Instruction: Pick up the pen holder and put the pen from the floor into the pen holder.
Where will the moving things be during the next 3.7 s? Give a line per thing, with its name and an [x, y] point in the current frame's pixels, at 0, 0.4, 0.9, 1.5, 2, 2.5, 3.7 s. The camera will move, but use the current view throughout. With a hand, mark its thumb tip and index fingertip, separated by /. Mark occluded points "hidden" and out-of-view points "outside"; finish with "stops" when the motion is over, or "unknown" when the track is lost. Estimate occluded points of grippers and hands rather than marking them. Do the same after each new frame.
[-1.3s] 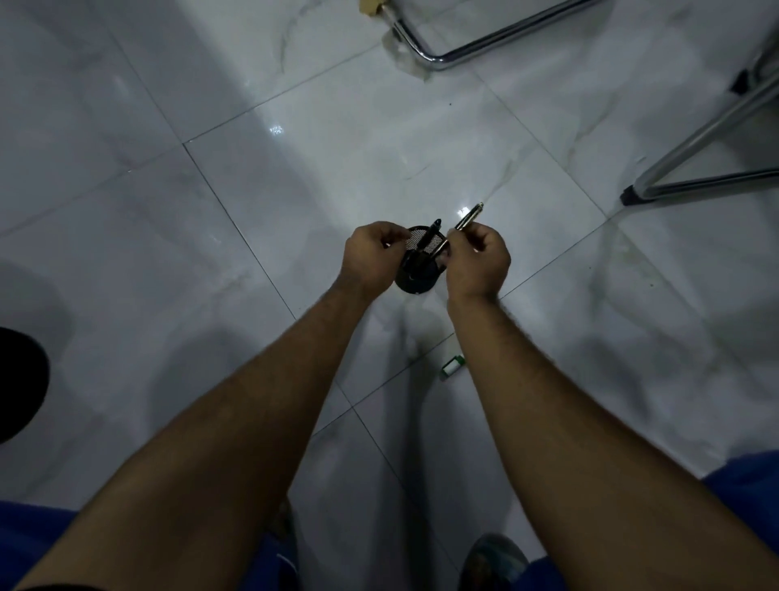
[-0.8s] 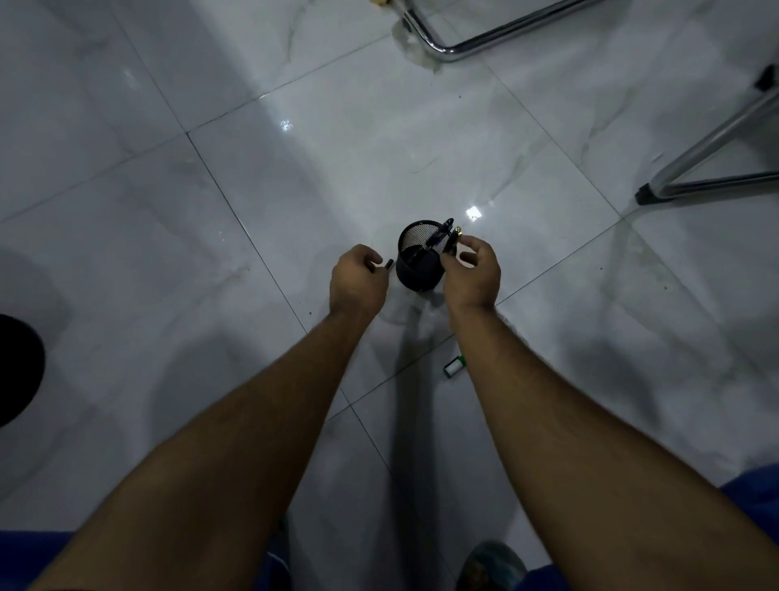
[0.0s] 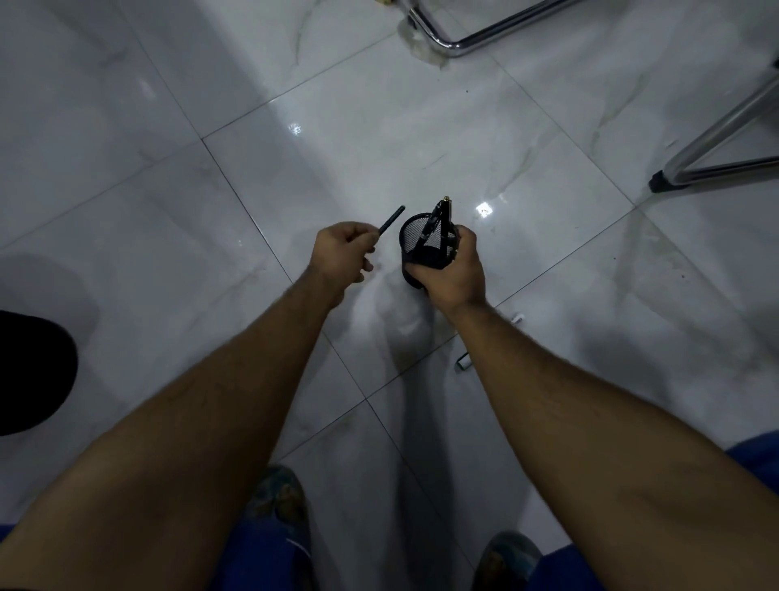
black mesh pen holder: [427, 250] [438, 236] [504, 253] [512, 261] [437, 206] [361, 39] hidden
black pen with gold trim: [446, 225] [428, 212] [505, 228] [513, 240] [427, 181] outside hidden
slim dark pen: [382, 228] [418, 208] [485, 224] [492, 240] [427, 153] outside hidden
white marker with green cap: [487, 344] [487, 344] [487, 344] [465, 283] [366, 138] outside hidden
left hand: [372, 238]/[376, 238] [423, 231]/[418, 221] [456, 279]/[454, 284] [448, 285]/[437, 281] [378, 164]/[377, 164] [335, 50]/[301, 27] unknown
right hand: [405, 266]/[445, 231] [411, 255]/[448, 218] [481, 267]/[526, 238] [486, 276]/[531, 249] [413, 229]/[450, 193] [317, 90]/[386, 29] unknown

